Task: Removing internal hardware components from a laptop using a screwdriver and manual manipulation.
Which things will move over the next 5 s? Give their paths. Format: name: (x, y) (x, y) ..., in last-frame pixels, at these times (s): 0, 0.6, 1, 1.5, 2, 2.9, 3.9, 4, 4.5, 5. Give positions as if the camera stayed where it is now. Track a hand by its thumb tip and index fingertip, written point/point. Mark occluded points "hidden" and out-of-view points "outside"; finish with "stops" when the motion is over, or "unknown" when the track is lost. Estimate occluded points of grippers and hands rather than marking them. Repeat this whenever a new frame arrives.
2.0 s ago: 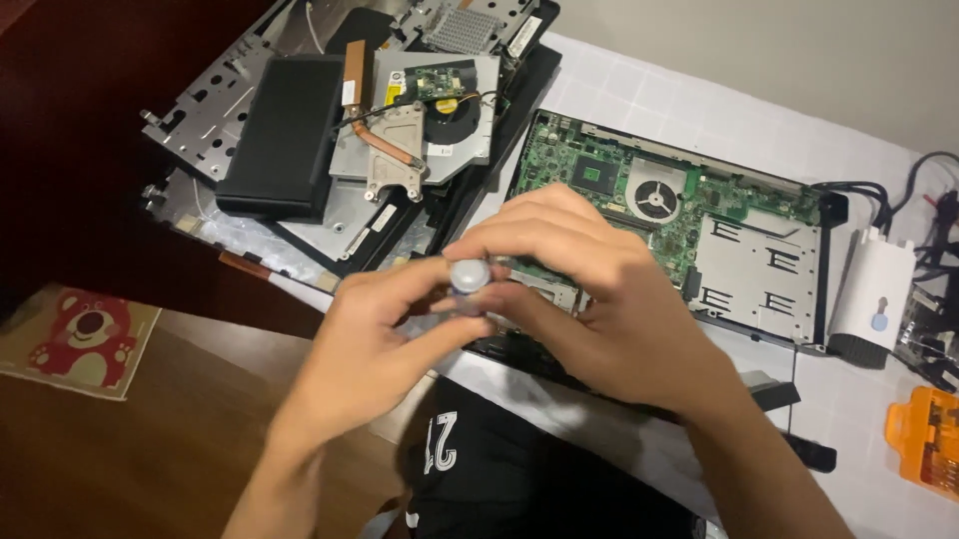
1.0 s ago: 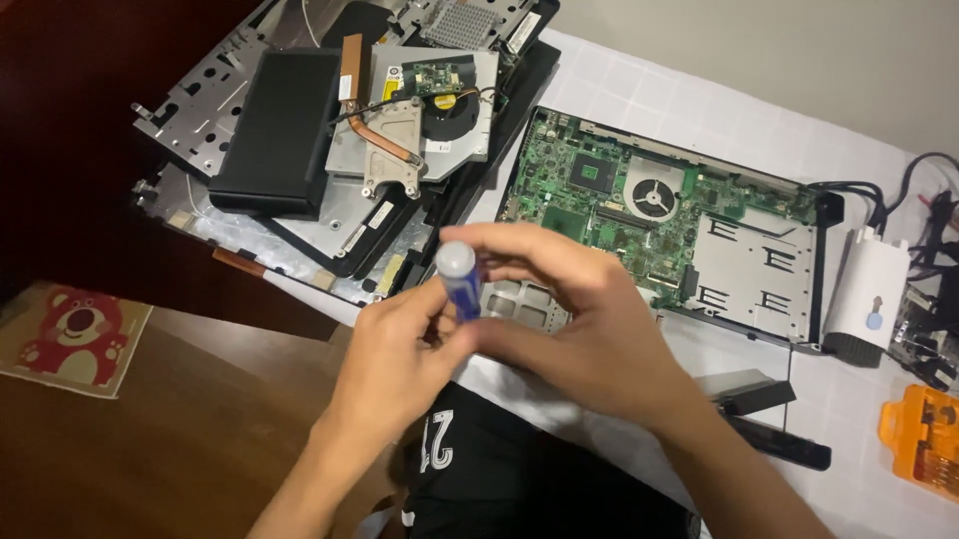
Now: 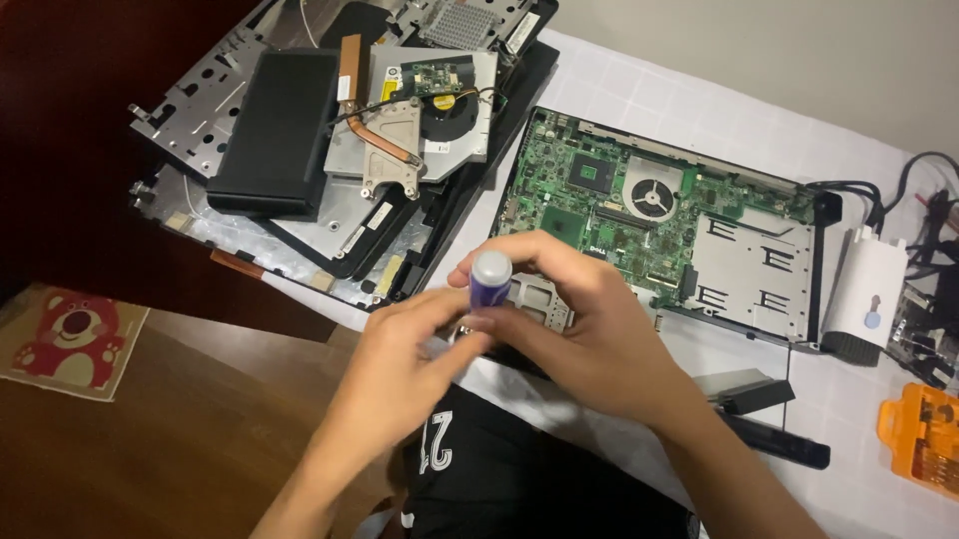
blue screwdriver with grey cap: (489, 284) (497, 309) (493, 293) (446, 297) (484, 293) (497, 284) (502, 308) (505, 306) (504, 319) (553, 305)
left hand: (486, 336)/(496, 311) (466, 343)/(470, 317) (474, 348)/(475, 281) (486, 335)/(481, 329) (492, 331)/(485, 334) (495, 330)/(481, 328) (445, 346)/(445, 343) (448, 349)/(452, 335) (443, 358)/(447, 355) (471, 320)/(484, 328)
right hand: (474, 312)/(465, 279) (459, 353)/(445, 295) (459, 343)/(446, 276) (477, 341)/(458, 291) (484, 332)/(468, 309) (472, 339)/(466, 307) (508, 356)/(538, 342) (506, 357)/(537, 340) (513, 356)/(537, 347) (543, 356)/(564, 342)

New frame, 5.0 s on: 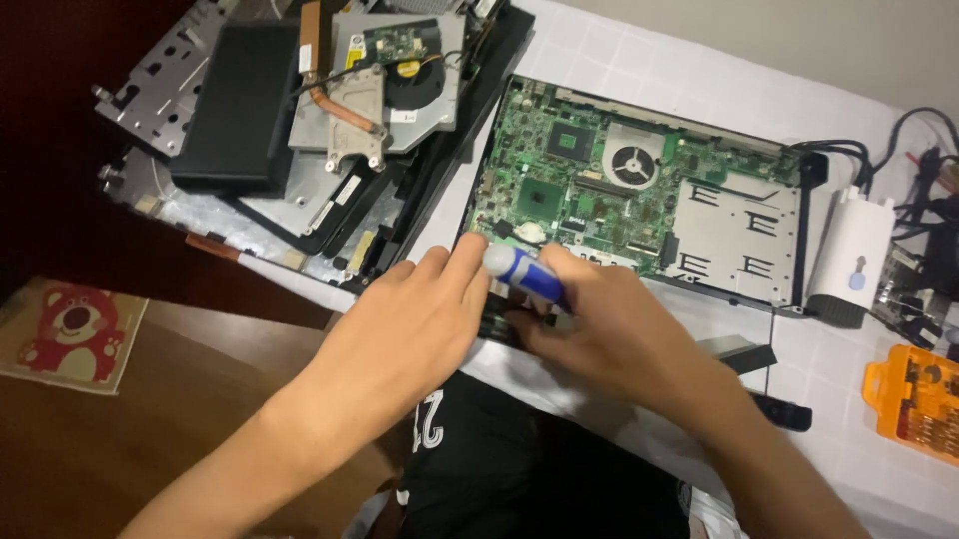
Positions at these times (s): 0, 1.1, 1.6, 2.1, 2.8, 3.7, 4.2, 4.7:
blue screwdriver with grey cap: (527, 275) (705, 241) (899, 330) outside (762, 342) (777, 362) (848, 262) (717, 151)
left hand: (443, 292)/(456, 301) (594, 270)/(577, 272) (766, 357)/(794, 338) (590, 253)/(604, 244) (489, 346)/(508, 316) (494, 320)/(501, 301) (606, 310)/(612, 278) (643, 259)/(638, 260)
right hand: (519, 327)/(539, 312) (611, 284)/(690, 303) (802, 339)/(808, 352) (947, 399)/outside (724, 382)/(722, 339) (734, 389)/(757, 382) (793, 289)/(713, 285) (675, 187)/(660, 190)

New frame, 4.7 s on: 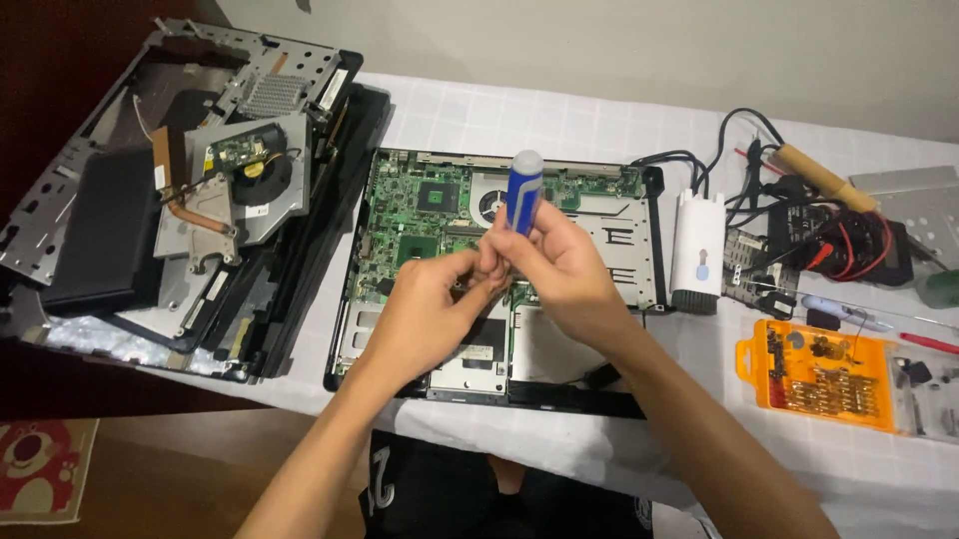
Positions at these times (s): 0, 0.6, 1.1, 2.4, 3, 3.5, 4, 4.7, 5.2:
blue screwdriver with grey cap: (523, 196) (517, 213) (518, 227) (511, 220) (532, 241) (525, 236) (500, 250) (509, 233) (501, 236)
left hand: (499, 295)/(496, 297) (514, 221)/(516, 136) (524, 218)/(543, 191) (547, 224)/(558, 171) (539, 266)/(558, 195) (540, 266)/(545, 108) (544, 267)/(560, 146) (539, 268)/(544, 160) (542, 258)/(531, 195)
right hand: (496, 232)/(487, 236) (491, 249)/(473, 230) (491, 266)/(483, 254) (508, 281)/(521, 263) (522, 283)/(502, 271) (511, 280)/(485, 269) (509, 280)/(514, 281) (512, 294)/(486, 276) (506, 298)/(506, 289)

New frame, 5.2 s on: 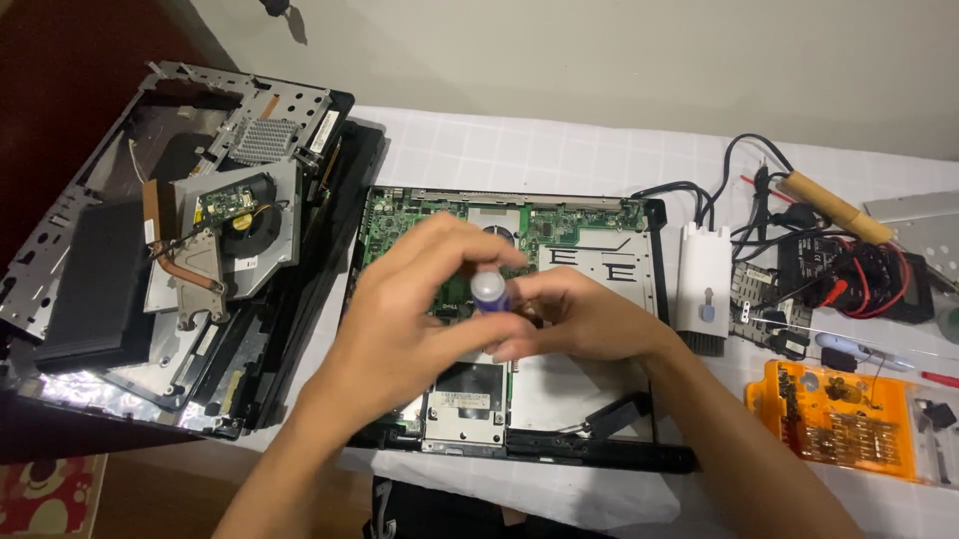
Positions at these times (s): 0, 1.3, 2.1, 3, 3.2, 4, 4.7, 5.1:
blue screwdriver with grey cap: (490, 296) (483, 294) (465, 349) (506, 391) (500, 373) (535, 389) (496, 378) (511, 342)
left hand: (531, 327)/(518, 262) (518, 329)/(500, 272) (489, 372)/(512, 321) (533, 421)/(552, 390) (510, 421)/(543, 323) (526, 422)/(542, 357) (515, 412)/(514, 343) (433, 363)/(456, 319)
right hand: (499, 356)/(499, 345) (494, 350)/(516, 338) (488, 417)/(477, 407) (497, 426)/(492, 366) (500, 399)/(478, 370) (498, 428)/(493, 412) (495, 411)/(469, 401) (507, 382)/(477, 379)

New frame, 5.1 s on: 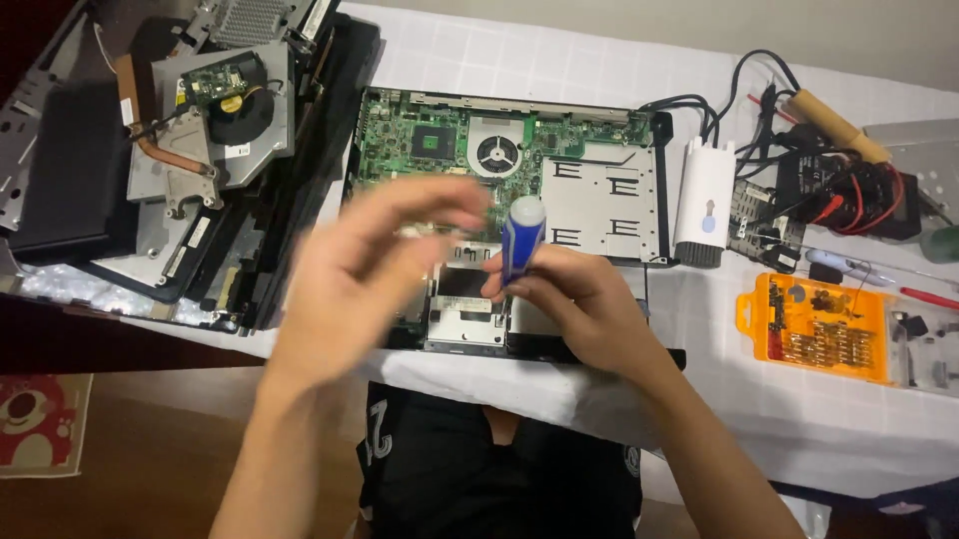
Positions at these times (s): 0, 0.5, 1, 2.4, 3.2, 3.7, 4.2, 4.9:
blue screwdriver with grey cap: (520, 240) (526, 295) (504, 274) (538, 298) (516, 273) (543, 281) (525, 271) (518, 268)
left hand: (449, 240)/(474, 193) (505, 303)/(528, 269) (540, 297)/(539, 241) (542, 324)/(554, 272) (561, 305)/(512, 252) (513, 296)/(573, 250) (531, 301)/(551, 242) (522, 300)/(540, 239)
right hand: (516, 278)/(484, 279) (504, 324)/(484, 281) (493, 338)/(476, 296) (505, 355)/(501, 279) (522, 306)/(514, 267) (515, 316)/(505, 308) (517, 315)/(500, 253) (503, 323)/(490, 296)

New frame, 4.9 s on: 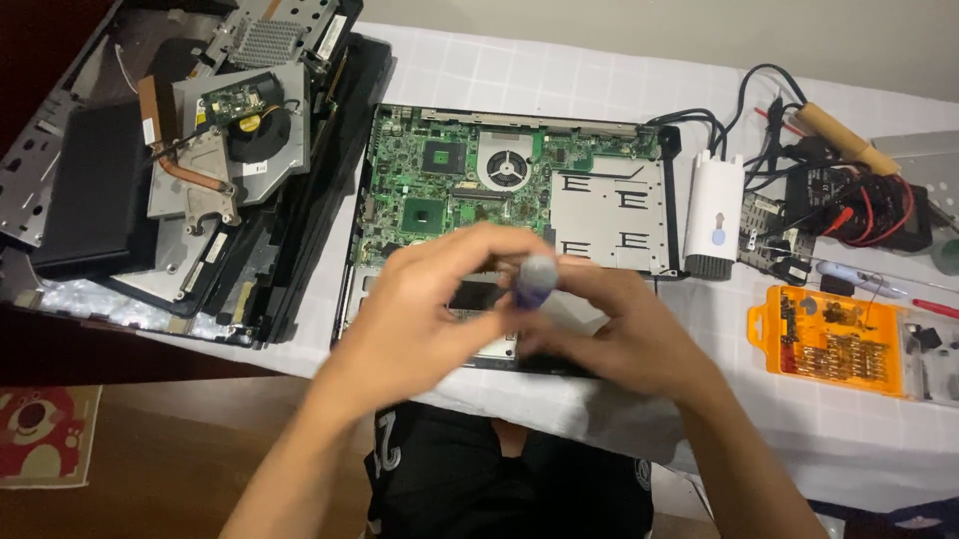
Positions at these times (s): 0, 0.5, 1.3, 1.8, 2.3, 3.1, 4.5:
blue screwdriver with grey cap: (532, 284) (530, 300) (504, 300) (535, 292) (537, 294) (532, 288) (436, 279)
left hand: (537, 317)/(555, 258) (543, 332)/(573, 244) (547, 340)/(567, 266) (540, 326)/(561, 265) (531, 323)/(555, 269) (525, 313)/(550, 261) (411, 294)/(436, 207)
right hand: (517, 339)/(503, 312) (531, 328)/(492, 300) (516, 332)/(520, 310) (514, 324)/(500, 283) (514, 328)/(512, 308) (510, 326)/(511, 314) (432, 325)/(437, 322)

